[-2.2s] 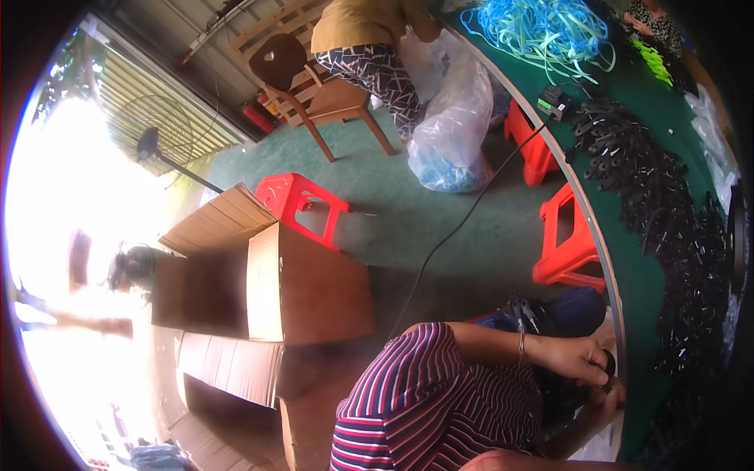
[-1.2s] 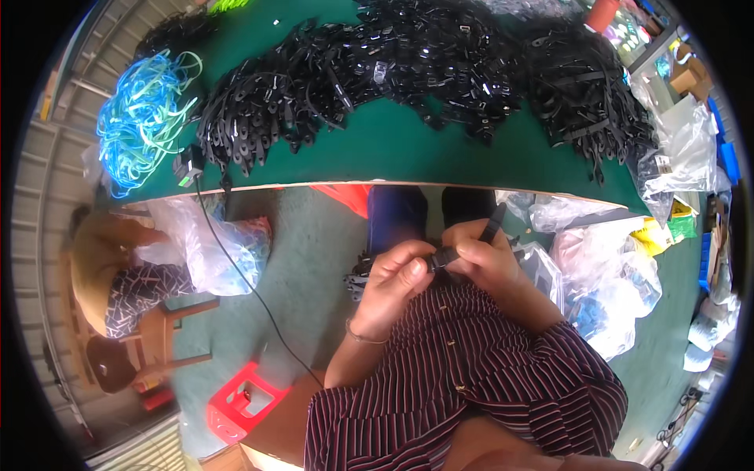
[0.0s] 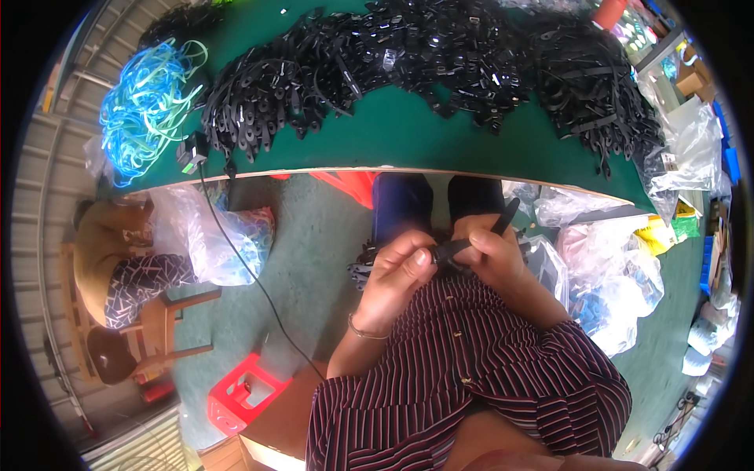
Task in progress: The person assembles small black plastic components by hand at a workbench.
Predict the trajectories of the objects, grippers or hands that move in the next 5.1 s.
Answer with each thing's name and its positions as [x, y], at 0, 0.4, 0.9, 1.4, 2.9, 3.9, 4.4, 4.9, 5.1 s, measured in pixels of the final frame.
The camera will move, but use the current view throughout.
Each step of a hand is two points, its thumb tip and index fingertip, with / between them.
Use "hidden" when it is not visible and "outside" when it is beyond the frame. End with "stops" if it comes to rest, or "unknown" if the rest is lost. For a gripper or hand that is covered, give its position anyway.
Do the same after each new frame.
black plastic strap with buckle: [455, 247] [438, 238] [426, 229] [428, 237] [424, 246] [426, 238] [418, 241] stops
left hand: [424, 250]/[437, 250] [385, 230]/[402, 218] [436, 239]/[427, 223] [405, 238]/[422, 251] [393, 242]/[419, 259] [410, 240]/[417, 233] [395, 239]/[418, 235] stops
right hand: [474, 235]/[483, 255] [458, 235]/[467, 254] [437, 235]/[436, 221] [443, 234]/[434, 235] [437, 244]/[433, 240] [438, 232]/[431, 228] [433, 233]/[427, 239] [427, 241]/[427, 241] [429, 239]/[428, 240]

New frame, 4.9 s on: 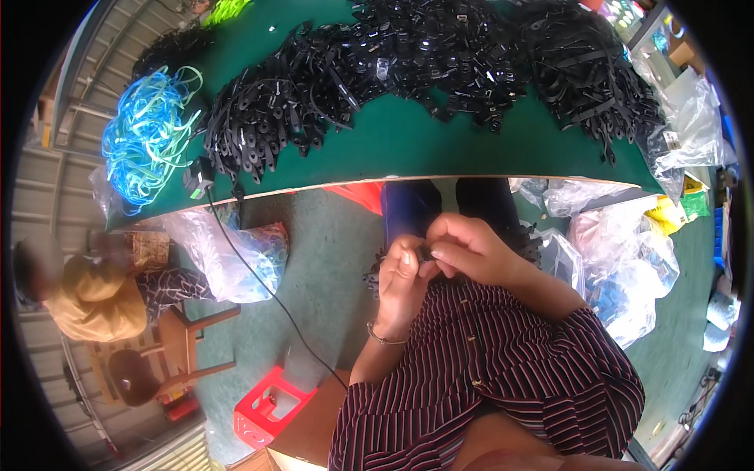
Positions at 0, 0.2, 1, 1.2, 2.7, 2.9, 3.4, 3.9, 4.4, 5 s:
black plastic strap with buckle: [425, 252] [427, 253] [440, 256] [437, 245] [443, 257] [449, 248] [454, 287] [452, 258] [470, 238] hidden
left hand: [404, 248]/[425, 239] [407, 252]/[429, 243] [422, 254]/[421, 247] [418, 250]/[424, 236] [430, 263]/[434, 257] [435, 268]/[435, 258] [445, 292]/[440, 291] [418, 251]/[444, 258] [408, 277]/[413, 257] [395, 292]/[392, 269]
right hand: [436, 249]/[436, 249] [438, 246]/[438, 248] [457, 244]/[459, 256] [448, 242]/[446, 240] [438, 272]/[432, 252] [446, 258]/[450, 237] [458, 288]/[480, 297] [448, 260]/[445, 230] [511, 242]/[511, 223] [560, 133]/[563, 121]

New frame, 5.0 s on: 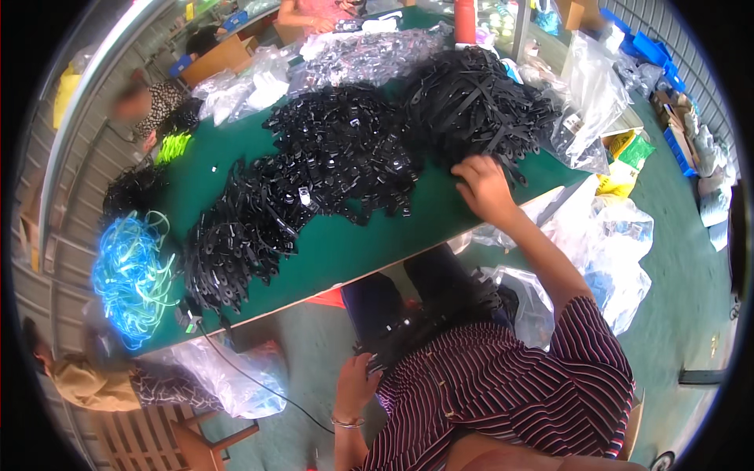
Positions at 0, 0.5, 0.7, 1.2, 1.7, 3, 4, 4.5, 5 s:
long black plastic strap: hidden hidden [477, 157] [420, 195] [344, 205] [418, 265] [384, 274] [376, 289] [381, 297]
short black strap piece: hidden hidden hidden [244, 247] [278, 231] [418, 260] [380, 281] [377, 297] [378, 308]
small black plastic buckle: hidden hidden hidden hidden hidden [354, 224] [362, 297] [364, 309] [365, 317]
left hand: [379, 373]/[370, 356] [318, 291]/[313, 286] [279, 244]/[268, 244] [229, 227]/[231, 226] [258, 208]/[260, 199] [361, 232]/[356, 219] [350, 288]/[362, 274] [343, 303]/[370, 298] [345, 310]/[367, 308]
right hand: [463, 189]/[460, 178] [467, 153]/[468, 150] [475, 154]/[470, 153] [428, 189]/[408, 175] [347, 157]/[333, 146] [427, 266]/[417, 271] [393, 286]/[385, 286] [389, 298]/[381, 305] [392, 307]/[387, 311]

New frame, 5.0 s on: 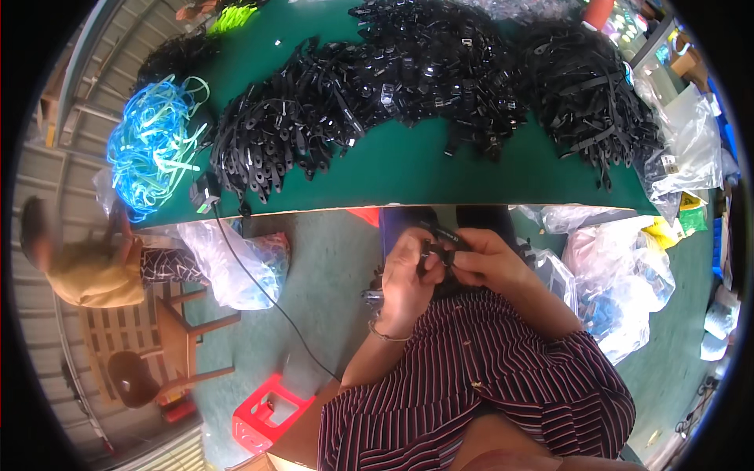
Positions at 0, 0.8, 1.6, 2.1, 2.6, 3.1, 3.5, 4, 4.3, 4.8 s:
long black plastic strap: [450, 239] [463, 235] [479, 262] [483, 265] [497, 256] [490, 276] [490, 277] [477, 283] [475, 276] [473, 274]
small black plastic buckle: [425, 256] [435, 257] [441, 269] [446, 276] hidden hidden hidden hidden hidden [429, 284]
left hand: [407, 239]/[430, 245] [426, 248]/[434, 246] [431, 264]/[437, 257] [432, 276]/[435, 281] [439, 272]/[433, 263] [450, 288]/[447, 284] [445, 298]/[450, 298] [438, 285]/[444, 284] [429, 283]/[432, 283] [419, 279]/[429, 285]
right hand: [456, 254]/[447, 256] [457, 255]/[452, 243] [447, 278]/[451, 260] [459, 283]/[455, 262] [467, 258]/[470, 241] [456, 278]/[463, 282] [471, 290]/[475, 299] [440, 299]/[437, 274] [440, 294]/[435, 271] [444, 292]/[437, 273]

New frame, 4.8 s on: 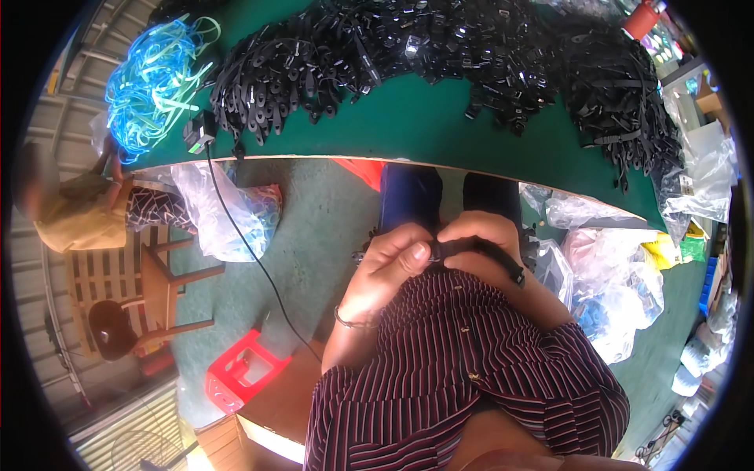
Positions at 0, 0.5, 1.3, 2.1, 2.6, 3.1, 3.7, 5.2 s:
long black plastic strap: [483, 246] [482, 249] [422, 223] [437, 231] [431, 243] [431, 232] [440, 239] [437, 243]
small black plastic buckle: [434, 251] [414, 227] [407, 222] [417, 236] [419, 243] hidden hidden hidden
left hand: [423, 243]/[432, 252] [376, 215]/[397, 210] [430, 227]/[428, 211] [400, 243]/[425, 232] [399, 245]/[425, 238] [423, 237]/[419, 230] [415, 242]/[423, 231] [440, 251]/[428, 240]
right hand: [448, 263]/[444, 239] [441, 239]/[437, 215] [435, 239]/[421, 206] [452, 227]/[440, 233] [444, 239]/[435, 249] [444, 234]/[444, 230] [432, 250]/[432, 230] [444, 243]/[454, 247]

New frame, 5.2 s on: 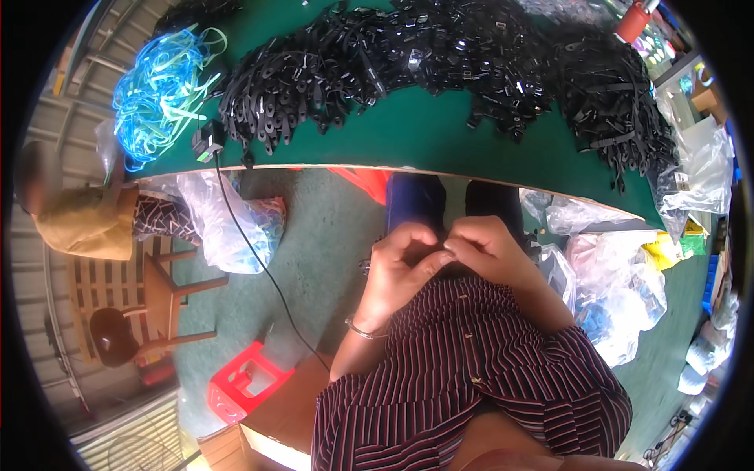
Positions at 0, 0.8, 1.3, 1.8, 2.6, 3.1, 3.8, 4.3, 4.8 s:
long black plastic strap: [443, 247] [452, 269] [452, 254] [470, 242] hidden hidden hidden hidden hidden
long black plastic strap: hidden hidden hidden hidden hidden hidden [552, 139] [438, 112] [542, 123]
left hand: [446, 255]/[434, 245] [439, 260]/[447, 266] [436, 251]/[441, 260] [439, 249]/[445, 247] [402, 298]/[407, 279] [384, 171]/[382, 157] [361, 61]/[359, 68] [398, 90]/[405, 88] [363, 91]/[349, 90]
right hand: [449, 247]/[459, 251] [458, 267]/[464, 267] [452, 262]/[450, 240] [478, 252]/[479, 229] [597, 165]/[596, 148] [599, 145]/[597, 138] [546, 144]/[548, 129] [429, 119]/[427, 79] [506, 127]/[494, 115]

